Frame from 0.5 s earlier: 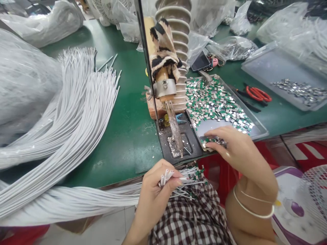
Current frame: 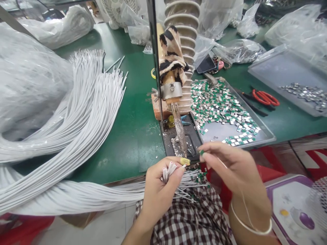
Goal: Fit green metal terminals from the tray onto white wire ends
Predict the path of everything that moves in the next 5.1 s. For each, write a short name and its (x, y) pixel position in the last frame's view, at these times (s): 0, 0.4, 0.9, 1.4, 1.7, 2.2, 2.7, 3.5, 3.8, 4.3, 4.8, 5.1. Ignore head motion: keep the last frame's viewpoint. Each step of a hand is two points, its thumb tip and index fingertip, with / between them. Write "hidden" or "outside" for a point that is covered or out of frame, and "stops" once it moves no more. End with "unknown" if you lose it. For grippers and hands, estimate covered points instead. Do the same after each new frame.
bunch of white wires: (169, 171) (167, 168) (163, 164) (159, 168) (170, 167) (163, 163) (159, 161) (164, 173) (178, 184) (170, 179) (166, 175) (168, 169)
thin solder wire: (240, 189) (220, 190) (223, 192) (223, 194) (221, 180) (221, 195) (220, 194) (225, 191) (218, 209) (226, 200) (233, 178) (230, 178)
green metal terminal: (202, 153) (189, 160) (189, 158) (188, 162) (190, 159) (185, 156) (185, 154) (198, 168) hidden hidden hidden hidden
left hand: (180, 167)/(184, 173) (180, 163)/(185, 170) (178, 161)/(182, 170) (177, 162)/(181, 170) (181, 164)/(185, 172) (180, 163)/(182, 171) (179, 160)/(180, 168) (179, 169)/(187, 182) (192, 181)/(195, 182) (185, 173)/(187, 181) (182, 169)/(187, 174) (180, 165)/(185, 170)
right hand: (203, 151)/(200, 152) (193, 161)/(186, 159) (198, 166)/(195, 163) (196, 167)/(192, 165) (196, 159)/(192, 167) (201, 159)/(195, 152) (194, 160)/(192, 160) (199, 170)/(202, 172) (193, 180)/(191, 180) (196, 176)/(189, 177) (209, 147)/(203, 150) (208, 129)/(207, 135)

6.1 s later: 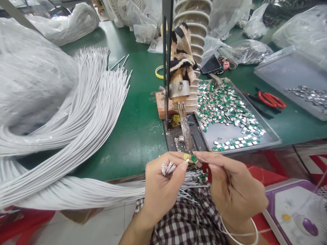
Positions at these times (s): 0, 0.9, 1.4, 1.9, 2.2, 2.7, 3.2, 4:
bunch of white wires: (168, 168) (176, 168) (165, 163) (163, 164) (171, 166) (184, 193) (176, 183) (169, 171)
thin solder wire: (229, 192) (221, 191) (228, 197) (228, 199) (234, 215) (246, 226) (241, 190) (235, 192)
green metal terminal: (195, 160) (194, 157) (192, 156) (188, 156) (192, 160) hidden hidden hidden
left hand: (183, 162)/(188, 172) (187, 164)/(191, 171) (184, 161)/(187, 169) (185, 163)/(185, 171) (189, 167)/(190, 176) (188, 180)/(197, 191) (194, 179)/(201, 180) (183, 164)/(189, 173)
right hand: (207, 164)/(204, 156) (199, 160)/(196, 162) (204, 161)/(201, 159) (200, 163)/(197, 161) (215, 174)/(206, 169) (203, 181)/(199, 182) (209, 164)/(205, 173) (207, 152)/(206, 155)

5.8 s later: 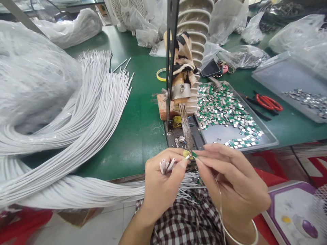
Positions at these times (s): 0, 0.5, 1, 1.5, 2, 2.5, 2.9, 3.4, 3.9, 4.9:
bunch of white wires: (167, 166) (168, 168) (170, 165) (165, 164) (172, 171) (174, 176) (180, 185) (174, 179) (177, 178) (171, 170)
thin solder wire: (221, 196) (233, 196) (225, 185) (222, 196) (223, 197) (239, 190) (232, 204) (249, 201) (247, 179) (229, 185)
green metal terminal: (194, 156) (195, 161) (191, 156) (187, 152) (193, 160) (201, 166) hidden hidden hidden hidden
left hand: (184, 159)/(191, 168) (183, 163)/(189, 172) (185, 164)/(190, 174) (184, 160)/(190, 171) (186, 166)/(191, 177) (184, 168)/(197, 177) (197, 181)/(199, 186) (195, 178)/(197, 182) (196, 174)/(202, 177) (188, 162)/(193, 170)
right hand: (198, 161)/(198, 161) (212, 165)/(207, 170) (205, 159)/(201, 152) (203, 160)/(198, 158) (207, 162)/(199, 159) (208, 169)/(210, 172) (200, 179)/(200, 181) (215, 156)/(207, 158) (213, 146)/(213, 145) (199, 159)/(202, 159)

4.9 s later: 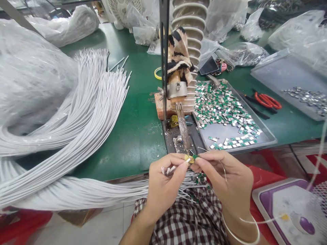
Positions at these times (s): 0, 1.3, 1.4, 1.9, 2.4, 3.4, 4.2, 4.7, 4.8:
bunch of white wires: (168, 170) (163, 171) (162, 170) (158, 169) (160, 167) (167, 167) (161, 165) (162, 173) (153, 174)
thin solder wire: (226, 185) (231, 191) (228, 188) (235, 201) (229, 203) (224, 198) (222, 199) (231, 181) (235, 182)
green metal terminal: (195, 157) (193, 160) (193, 160) (191, 159) (191, 155) (191, 159) (185, 155) (199, 166) (204, 167)
left hand: (185, 162)/(191, 170) (182, 163)/(187, 171) (182, 162)/(187, 170) (180, 161)/(186, 169) (180, 159)/(186, 167) (185, 164)/(189, 171) (183, 162)/(182, 170) (172, 162)/(182, 172) (167, 162)/(178, 166)
right hand: (196, 158)/(199, 159) (210, 165)/(208, 158) (206, 165)/(201, 160) (200, 166)/(195, 162) (198, 163)/(194, 158) (195, 158)/(189, 159) (200, 167)/(195, 162) (204, 166)/(205, 168) (205, 170)/(209, 171)

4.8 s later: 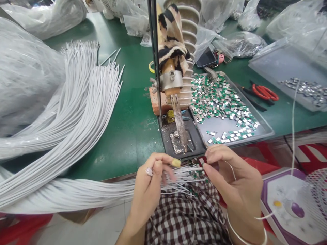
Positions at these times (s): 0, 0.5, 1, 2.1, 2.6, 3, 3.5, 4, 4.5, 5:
bunch of white wires: (150, 171) (170, 180) (163, 173) (161, 165) (157, 166) (159, 165) (143, 179) (141, 184) (137, 182) (156, 166)
thin solder wire: (234, 176) (220, 188) (249, 170) (227, 197) (227, 206) (230, 195) (224, 197) (235, 193) (214, 197) (249, 206)
green metal terminal: hidden hidden hidden (190, 154) (188, 155) (189, 156) (178, 167) (180, 173) (176, 171) (189, 157)
left hand: (165, 158)/(176, 162) (184, 172)/(185, 183) (184, 168)/(188, 172) (178, 157)/(184, 166) (177, 157)/(184, 167) (176, 157)/(182, 166) (167, 166)/(172, 181) (167, 171)/(172, 184) (163, 169)/(169, 181) (176, 158)/(183, 169)
right hand: (203, 165)/(207, 166) (193, 173)/(189, 175) (211, 137)/(209, 141) (203, 157)/(197, 153) (198, 159)/(191, 159) (204, 157)/(198, 167) (188, 143)/(185, 153) (195, 158)/(199, 173) (190, 164)/(189, 170) (205, 157)/(203, 152)

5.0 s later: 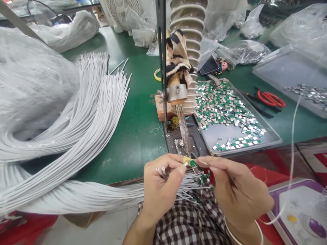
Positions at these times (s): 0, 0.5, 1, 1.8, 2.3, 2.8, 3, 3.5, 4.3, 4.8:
bunch of white wires: (161, 172) (160, 166) (161, 168) (163, 163) (161, 164) (172, 176) (154, 180) (176, 188) (174, 184) (172, 175)
thin solder wire: (255, 218) (230, 204) (253, 224) (228, 202) (227, 201) (246, 215) (275, 233) (250, 225) (252, 209) (257, 152)
green metal terminal: (193, 165) (193, 160) (193, 163) (191, 156) (188, 157) (200, 165) hidden hidden hidden hidden
left hand: (181, 165)/(188, 177) (181, 161)/(188, 171) (180, 163)/(186, 172) (183, 162)/(186, 171) (183, 163)/(183, 172) (181, 166)/(189, 178) (172, 169)/(180, 171) (191, 181)/(193, 196) (192, 178)/(193, 188) (190, 173)/(192, 173)
right hand: (210, 165)/(207, 160) (202, 162)/(197, 161) (215, 166)/(206, 168) (201, 161)/(199, 160) (199, 165)/(197, 165) (209, 166)/(205, 161) (237, 186)/(215, 172) (202, 183)/(199, 185) (201, 176)/(202, 189) (226, 135)/(232, 146)

